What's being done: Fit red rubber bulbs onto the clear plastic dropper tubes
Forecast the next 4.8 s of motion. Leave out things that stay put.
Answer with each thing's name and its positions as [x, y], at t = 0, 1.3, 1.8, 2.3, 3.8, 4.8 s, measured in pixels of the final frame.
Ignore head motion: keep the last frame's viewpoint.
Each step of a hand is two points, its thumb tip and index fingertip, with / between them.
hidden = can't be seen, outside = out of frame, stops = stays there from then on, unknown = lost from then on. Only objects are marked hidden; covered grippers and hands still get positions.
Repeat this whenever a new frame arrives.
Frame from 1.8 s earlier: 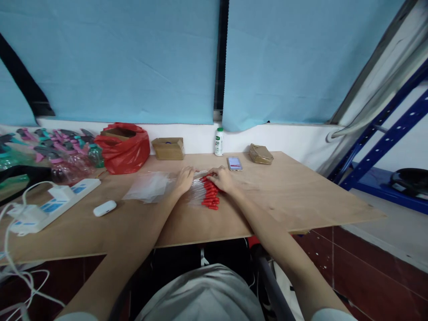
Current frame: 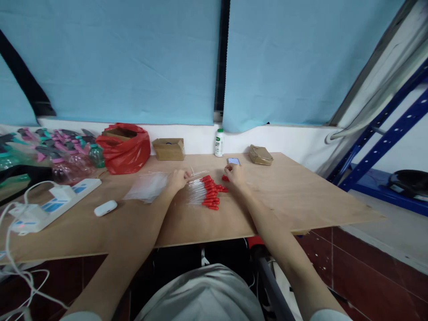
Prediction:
clear plastic dropper tube: [191, 172] [196, 169] [202, 170] [202, 171] [206, 170] [205, 174]
red rubber bulb: [225, 178] [223, 176] [227, 173] [229, 172] [213, 169] [212, 173]
left hand: [189, 179]/[190, 176] [197, 169]/[197, 172] [204, 171]/[203, 175] [203, 171]/[203, 175] [205, 170]/[209, 172] [206, 174]/[210, 174]
right hand: [227, 169]/[225, 169] [226, 177]/[226, 175] [229, 176]/[225, 175] [227, 177]/[226, 176] [212, 170]/[212, 170] [210, 173]/[212, 174]

